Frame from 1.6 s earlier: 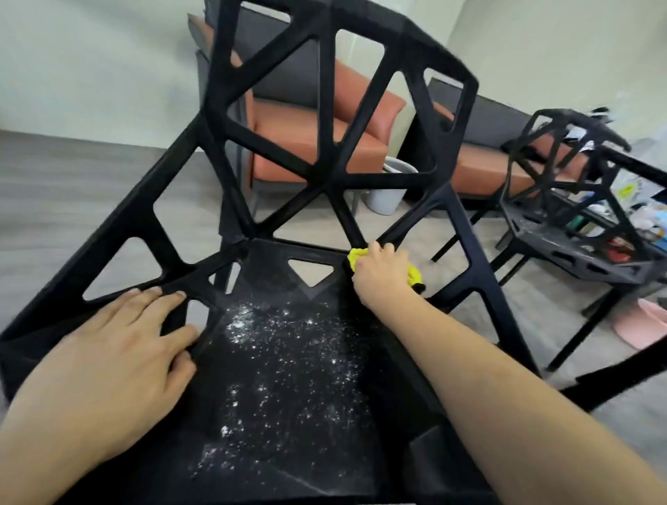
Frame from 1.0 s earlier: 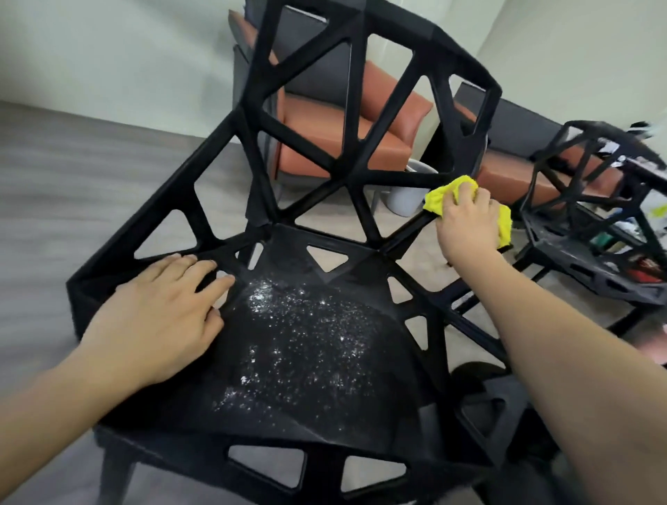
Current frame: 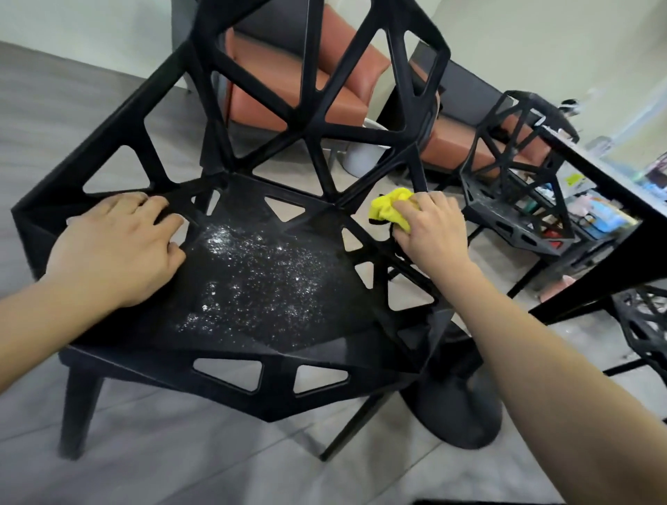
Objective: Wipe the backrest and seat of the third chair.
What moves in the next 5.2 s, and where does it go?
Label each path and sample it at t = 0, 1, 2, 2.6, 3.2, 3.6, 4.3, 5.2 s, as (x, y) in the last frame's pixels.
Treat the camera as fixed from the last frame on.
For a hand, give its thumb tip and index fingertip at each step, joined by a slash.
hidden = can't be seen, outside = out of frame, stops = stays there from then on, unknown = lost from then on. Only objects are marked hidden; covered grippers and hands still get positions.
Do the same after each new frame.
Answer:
yellow cleaning cloth: (396, 210) (418, 268) (410, 317) (314, 225) (338, 232) (209, 223) (177, 294) (183, 331)
left hand: (173, 245)/(159, 228) (169, 248)/(152, 235) (178, 244)/(155, 240) (168, 231)/(154, 234) (166, 230)/(152, 230) (162, 233)/(149, 233) (115, 237)/(123, 220) (108, 225)/(120, 215)
right hand: (400, 233)/(403, 216) (421, 283)/(422, 258) (402, 326)/(403, 305) (302, 227)/(312, 205) (325, 236)/(336, 236) (212, 241)/(212, 243) (155, 311)/(178, 312) (143, 371)/(170, 322)

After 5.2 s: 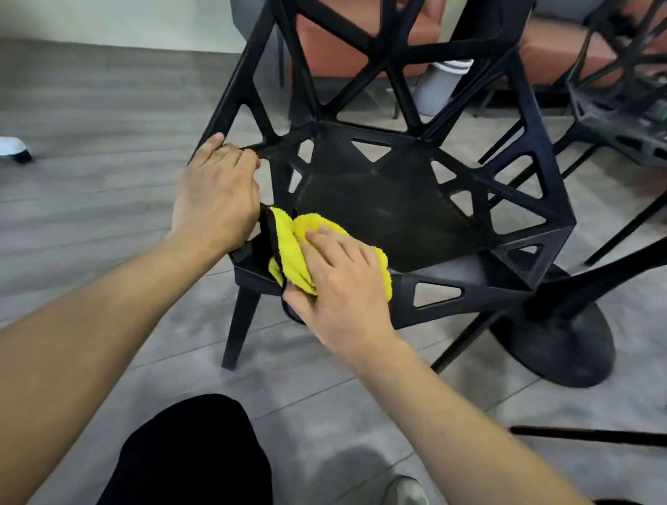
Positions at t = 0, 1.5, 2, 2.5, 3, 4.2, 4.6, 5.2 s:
yellow cleaning cloth: (313, 255) (386, 215) (347, 192) (331, 201) (362, 180) (317, 176) (353, 178) (316, 216)
left hand: (243, 172)/(247, 165) (262, 193)/(250, 176) (286, 196)/(269, 179) (284, 197)/(272, 172) (284, 196)/(272, 173) (273, 195)/(264, 180) (258, 176)/(261, 161) (199, 164)/(214, 130)
right hand: (291, 286)/(300, 250) (379, 212)/(387, 216) (342, 196)/(345, 186) (329, 211)/(325, 190) (357, 189)/(363, 167) (306, 183)/(314, 190) (339, 182)/(346, 180) (289, 213)/(305, 227)

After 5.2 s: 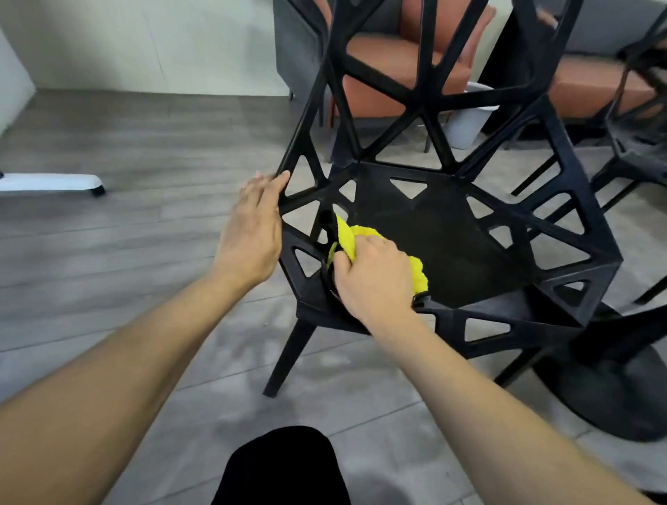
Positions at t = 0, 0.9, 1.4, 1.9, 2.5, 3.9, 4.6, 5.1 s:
yellow cleaning cloth: (367, 255) (428, 301) (461, 216) (447, 183) (444, 180) (456, 182) (378, 182) (386, 180)
left hand: (266, 209)/(279, 178) (393, 243)/(399, 239) (404, 245)/(404, 228) (401, 241)/(404, 221) (406, 242)/(403, 221) (405, 241)/(404, 219) (396, 242)/(394, 229) (387, 232)/(385, 236)
right hand: (343, 253)/(355, 264) (397, 318)/(407, 289) (444, 218)/(456, 200) (435, 181)/(452, 176) (436, 173)/(451, 175) (445, 174)/(457, 174) (370, 191)/(372, 166) (369, 186)/(370, 168)

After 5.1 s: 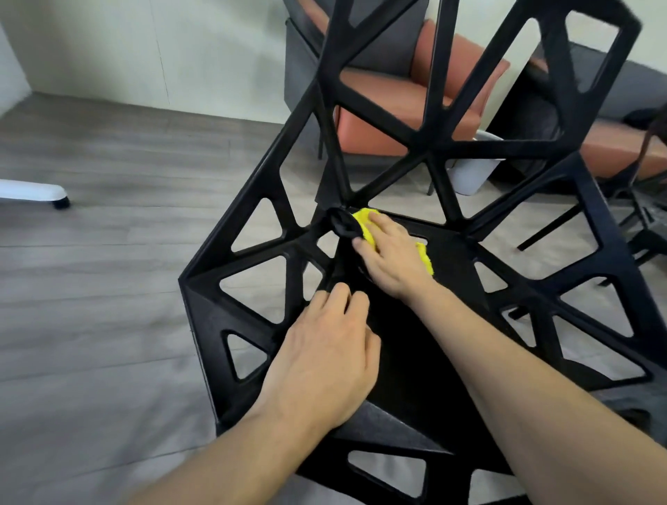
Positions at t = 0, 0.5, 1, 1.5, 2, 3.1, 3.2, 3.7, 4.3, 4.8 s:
yellow cleaning cloth: (377, 235) (464, 271) (467, 315) (326, 341) (498, 436) (451, 275) (428, 279) (337, 276) (304, 372) (520, 399)
left hand: (367, 321)/(363, 324) (352, 321)/(344, 332) (279, 335)/(277, 322) (272, 325)/(276, 312) (277, 326)/(277, 325) (372, 364)/(368, 350) (370, 363)/(366, 351) (323, 333)/(332, 334) (224, 304)/(246, 285) (339, 373)/(346, 362)
right hand: (355, 241)/(360, 218) (453, 276)/(462, 258) (458, 321)/(458, 306) (285, 350)/(307, 324) (471, 450)/(492, 409) (443, 262)/(443, 250) (417, 268)/(408, 248) (317, 300)/(317, 278) (267, 391)/(279, 343) (502, 395)/(493, 378)

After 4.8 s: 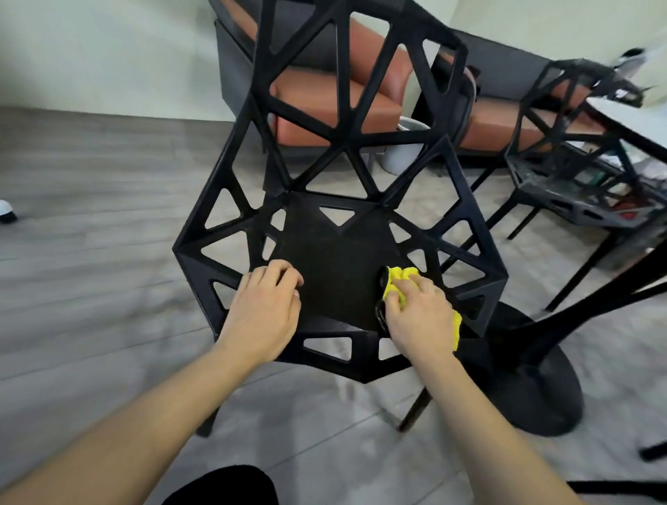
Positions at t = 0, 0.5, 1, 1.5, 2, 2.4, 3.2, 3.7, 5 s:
yellow cleaning cloth: (409, 297) (388, 247) (364, 232) (373, 278) (378, 297) (382, 269) (383, 312) (382, 238) (279, 263)
left hand: (291, 293)/(296, 288) (324, 265)/(321, 244) (325, 261)/(319, 243) (331, 289)/(314, 280) (374, 272)/(341, 268) (362, 261)/(346, 270) (380, 311)/(367, 292) (302, 276)/(293, 249) (203, 240)/(216, 223)
right hand: (396, 295)/(394, 290) (373, 246)/(372, 235) (352, 235)/(349, 225) (369, 293)/(364, 261) (379, 277)/(390, 280) (395, 264)/(406, 245) (390, 323)/(375, 286) (390, 247)/(396, 236) (285, 308)/(278, 253)

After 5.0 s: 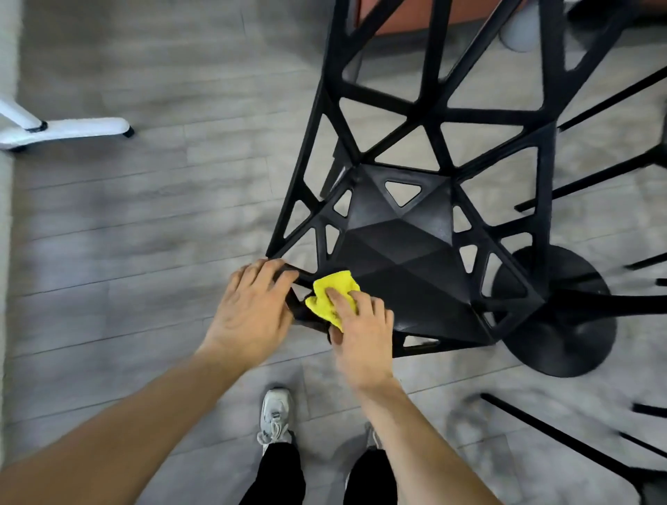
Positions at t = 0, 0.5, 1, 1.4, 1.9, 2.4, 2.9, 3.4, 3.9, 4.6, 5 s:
yellow cleaning cloth: (333, 297) (361, 231) outside outside outside outside outside outside outside (322, 92) (372, 262)
black lattice chair: (403, 206) (403, 206) (403, 206) (403, 206) (403, 206) (403, 206) (403, 206) (414, 204) (412, 188) (419, 204) (432, 244)
left hand: (281, 310)/(289, 279) (184, 270)/(215, 221) unknown
right hand: (334, 333)/(333, 291) (356, 280)/(376, 203) outside outside outside outside outside outside outside (238, 91)/(288, 79) (281, 276)/(329, 249)

